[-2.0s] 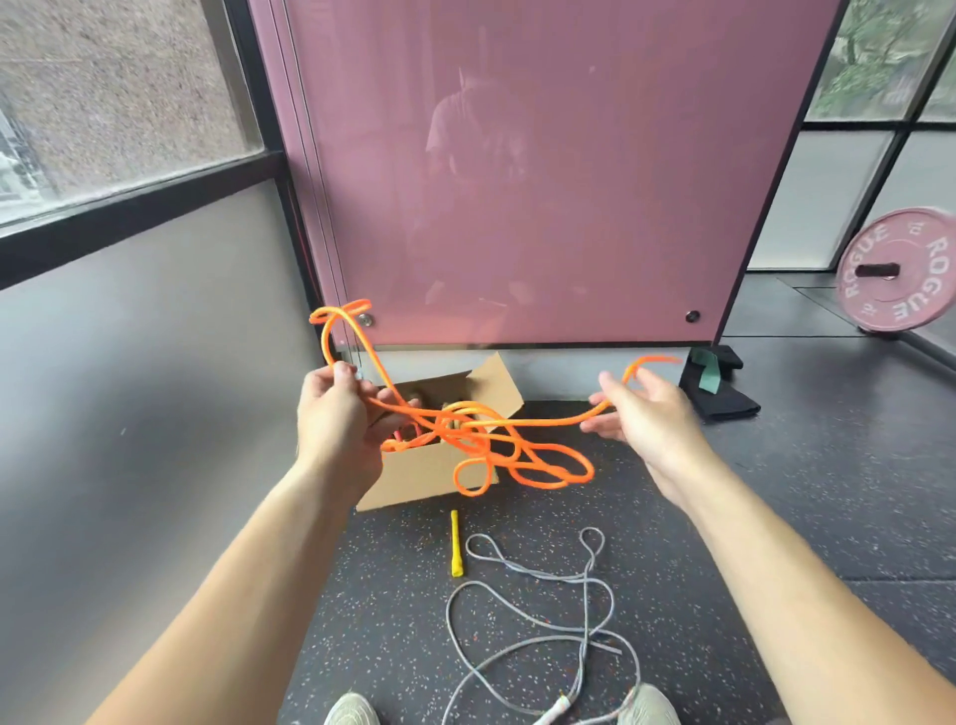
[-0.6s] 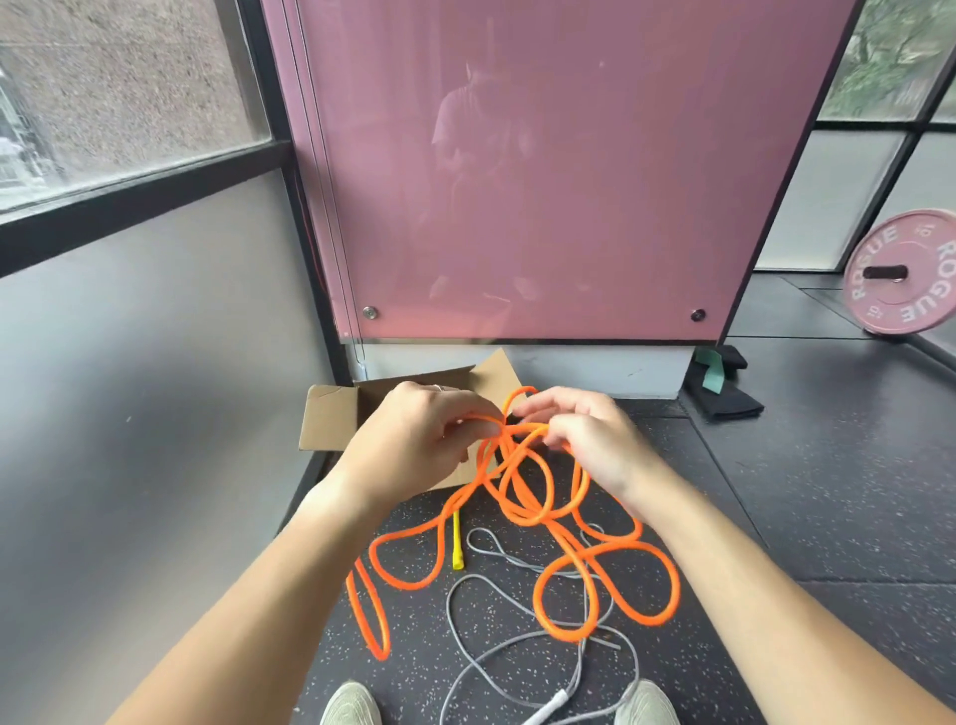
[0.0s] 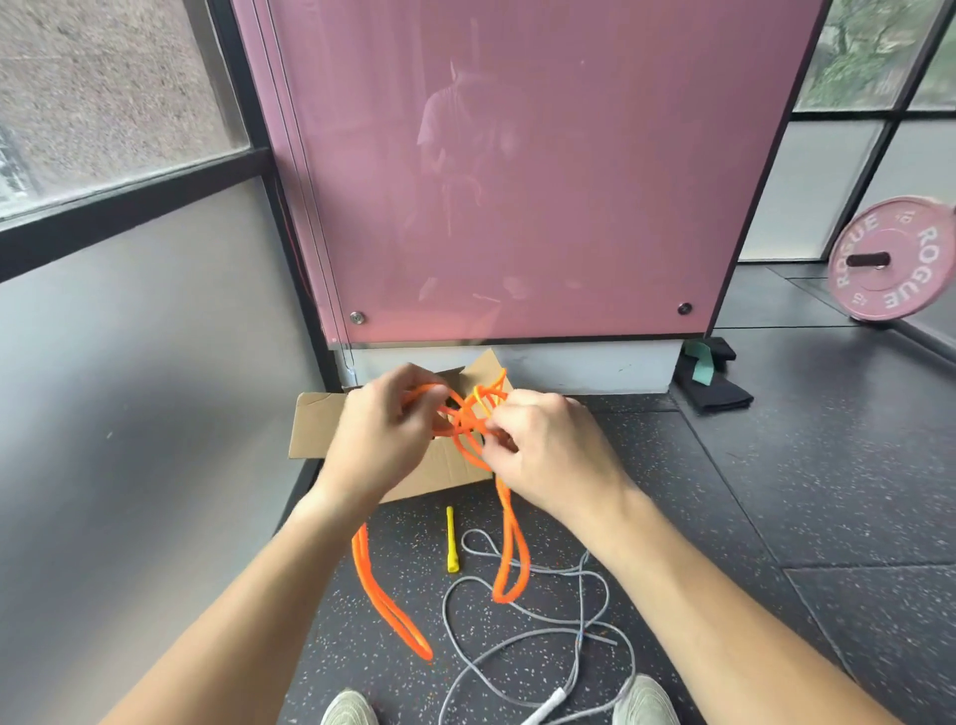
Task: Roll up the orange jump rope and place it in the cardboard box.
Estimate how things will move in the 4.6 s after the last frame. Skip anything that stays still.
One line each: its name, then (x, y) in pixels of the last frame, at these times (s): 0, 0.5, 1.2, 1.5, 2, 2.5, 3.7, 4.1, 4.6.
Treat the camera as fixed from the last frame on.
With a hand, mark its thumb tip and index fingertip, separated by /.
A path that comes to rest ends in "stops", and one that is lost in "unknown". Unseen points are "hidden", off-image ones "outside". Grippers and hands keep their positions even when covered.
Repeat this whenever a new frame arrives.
orange jump rope: (472, 423) (470, 435) (454, 404) (439, 435) (458, 421) (465, 465) (392, 439) (426, 427) (491, 483)
left hand: (436, 389)/(442, 398) (439, 393)/(443, 398) (348, 365)/(350, 377) (363, 364)/(371, 378) (378, 373)/(382, 386) (462, 406)/(438, 440) (341, 378)/(350, 420) (364, 422)/(358, 450) (412, 446)/(421, 420)
right hand: (490, 433)/(499, 443) (459, 426)/(469, 426) (624, 379)/(645, 372) (546, 388)/(537, 392) (471, 416)/(478, 430) (456, 430)/(457, 424) (659, 384)/(655, 378) (648, 352)/(661, 359) (529, 380)/(536, 399)

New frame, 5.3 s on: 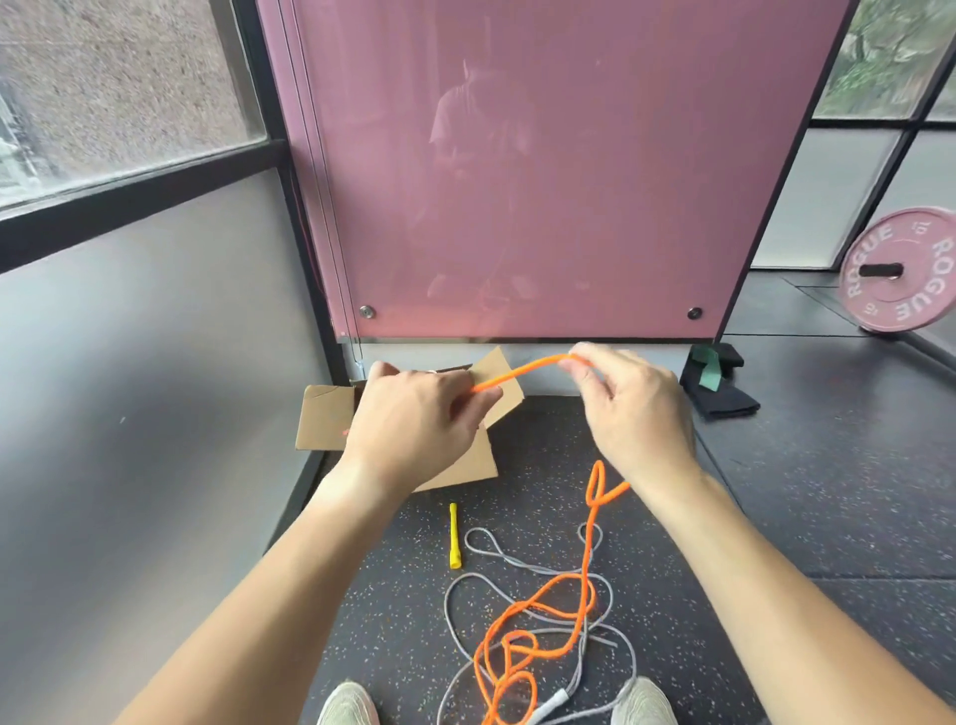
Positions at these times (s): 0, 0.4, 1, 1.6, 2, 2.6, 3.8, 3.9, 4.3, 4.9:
orange jump rope: (560, 590) (578, 584) (527, 591) (563, 573) (511, 602) (566, 573) (396, 427) (405, 442) (506, 435) (360, 346)
left hand: (490, 396)/(446, 422) (500, 382)/(491, 425) (362, 294)/(390, 315) (542, 401)/(521, 455) (325, 281)/(364, 310) (557, 377)/(550, 436) (355, 305)/(405, 330) (393, 338)/(427, 368) (524, 391)/(517, 443) (300, 274)/(315, 288)
right hand: (587, 353)/(586, 353) (535, 405)/(531, 386) (437, 456)/(438, 466) (550, 338)/(591, 403) (441, 442)/(468, 505) (554, 375)/(587, 406) (443, 496)/(477, 503) (451, 480)/(486, 487) (539, 412)/(560, 426) (471, 461)/(504, 473)

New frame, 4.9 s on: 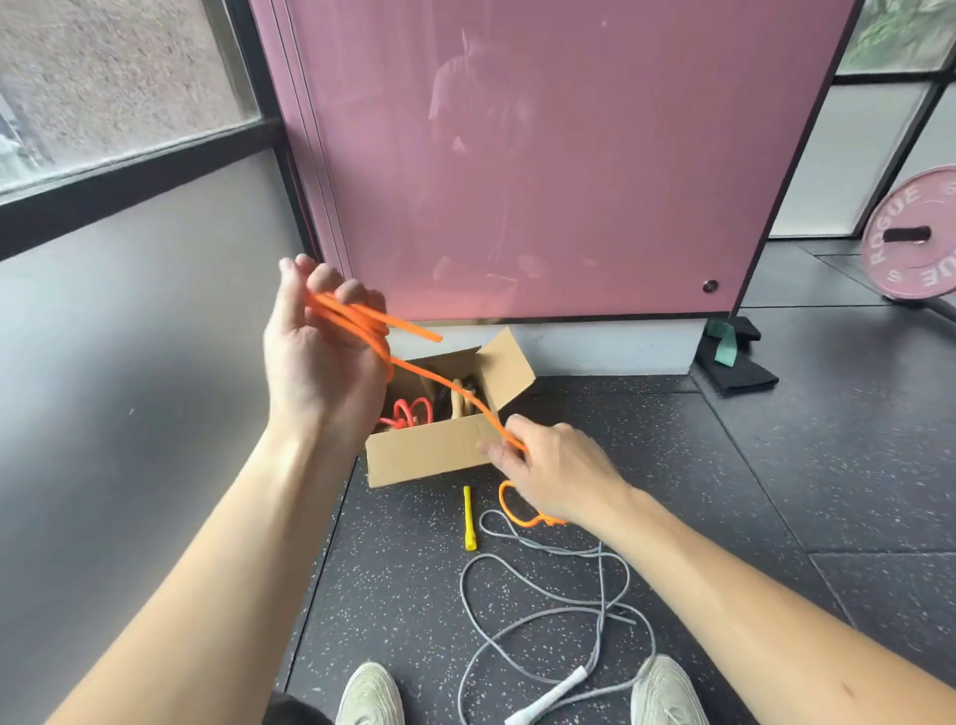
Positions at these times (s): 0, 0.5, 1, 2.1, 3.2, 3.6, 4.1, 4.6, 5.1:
orange jump rope: (363, 329) (477, 462) (408, 379) (452, 386) (480, 411) (411, 433) (439, 391) (440, 391) (388, 362)
left hand: (296, 254)/(312, 268) (503, 409)/(481, 456) (476, 399)/(407, 408) (515, 389)/(509, 401) (407, 326)/(412, 354) (342, 334)/(345, 357) (452, 349)/(448, 380) (453, 343)/(466, 365) (427, 356)/(425, 377)
right hand: (484, 445)/(518, 456) (535, 397)/(546, 409) (613, 389)/(609, 390) (507, 369)/(495, 378) (616, 345)/(620, 343) (689, 360)/(684, 376) (460, 396)/(455, 409) (550, 341)/(534, 396) (704, 348)/(664, 376)

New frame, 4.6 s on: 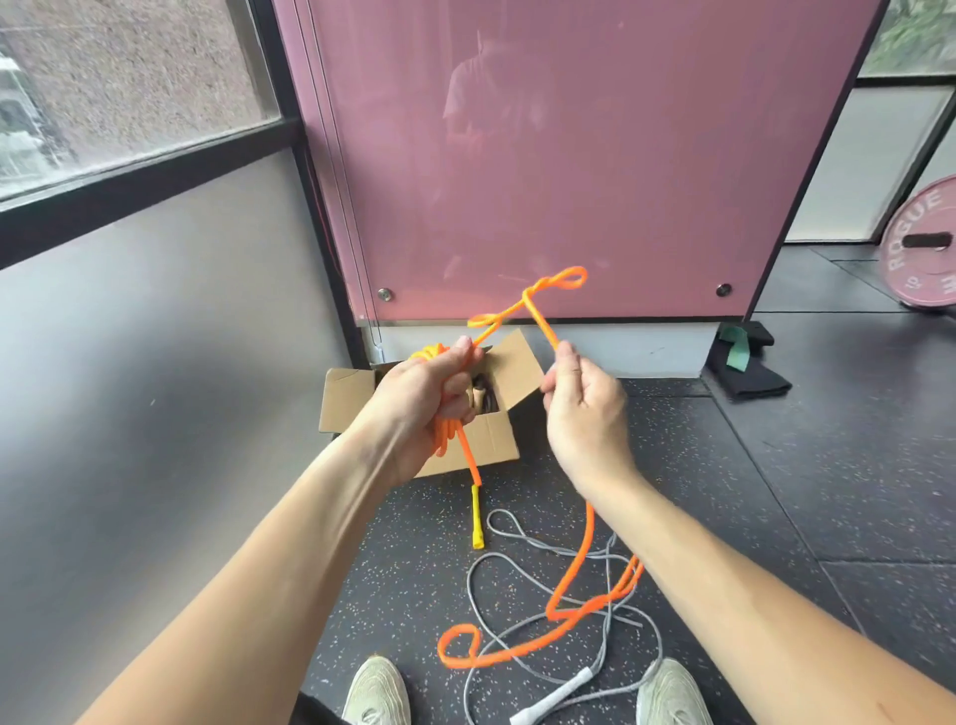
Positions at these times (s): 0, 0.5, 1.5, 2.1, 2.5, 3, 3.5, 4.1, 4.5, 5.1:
orange jump rope: (456, 389) (403, 359) (287, 348) (508, 418) (368, 308) (493, 454) (403, 336) (532, 419) (395, 311) (526, 434)
left hand: (468, 342)/(482, 363) (442, 354)/(441, 374) (194, 314)/(228, 297) (522, 363)/(511, 435) (385, 277)/(407, 310) (525, 402)/(510, 458) (402, 286)/(427, 321) (535, 356)/(525, 416) (352, 255)/(384, 281) (525, 360)/(522, 433)
right hand: (565, 342)/(548, 395) (719, 351)/(677, 379) (521, 399)/(565, 444) (650, 289)/(652, 348) (472, 414)/(503, 459) (532, 350)/(584, 409) (470, 423)/(508, 475) (572, 340)/(597, 409) (488, 439)/(534, 474) (552, 338)/(579, 405)

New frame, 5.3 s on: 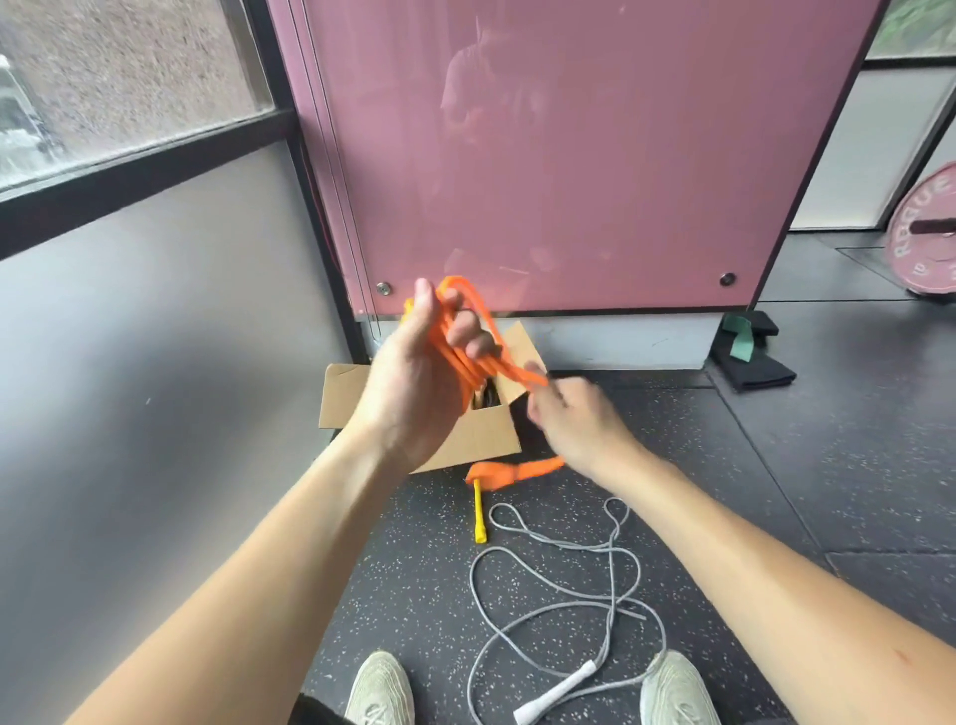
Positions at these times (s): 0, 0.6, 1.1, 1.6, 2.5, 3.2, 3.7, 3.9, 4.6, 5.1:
orange jump rope: (456, 351) (493, 454) (475, 360) (486, 375) (415, 351) (426, 368) (453, 365) (451, 367) (480, 369) (529, 382)
left hand: (435, 287)/(460, 315) (531, 390)/(505, 466) (430, 283)/(424, 345) (465, 305)/(450, 363) (361, 297)/(375, 329) (404, 302)/(405, 339) (435, 303)/(443, 346) (425, 303)/(439, 343) (451, 314)/(454, 360) (516, 332)/(504, 374)
right hand: (517, 368)/(533, 435) (551, 364)/(590, 412) (525, 351)/(499, 387) (480, 410)/(479, 400) (507, 392)/(500, 427) (533, 359)/(497, 351) (500, 389)/(489, 387) (494, 398)/(485, 398) (489, 399)/(487, 398) (509, 381)/(582, 306)

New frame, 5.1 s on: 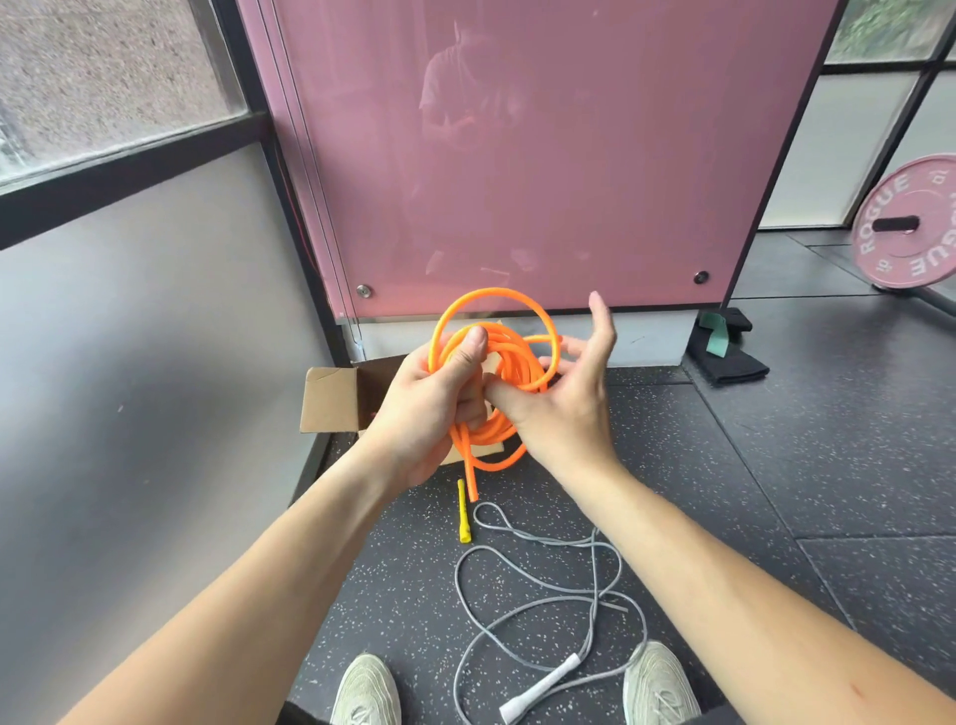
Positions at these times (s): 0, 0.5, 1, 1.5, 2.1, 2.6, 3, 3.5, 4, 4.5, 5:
orange jump rope: (500, 381) (488, 377) (466, 370) (449, 369) (459, 402) (476, 427) (466, 435) (444, 432) (396, 388) (385, 388) (397, 396)
left hand: (486, 332)/(475, 373) (448, 314)/(472, 349) (422, 304)/(437, 343) (399, 311)/(414, 342) (438, 344)/(453, 369) (467, 371)/(482, 399) (456, 386)/(460, 427) (434, 401)/(436, 427) (382, 377)/(373, 383) (390, 396)/(385, 386) (425, 405)/(427, 397)
right hand: (481, 380)/(551, 306) (491, 353)/(493, 341) (520, 340)/(496, 347) (608, 331)/(588, 332) (478, 386)/(483, 383) (471, 418)/(472, 394) (466, 400)/(473, 390) (442, 408)/(447, 422) (409, 382)/(409, 388) (401, 388)/(400, 387) (446, 391)/(439, 390)

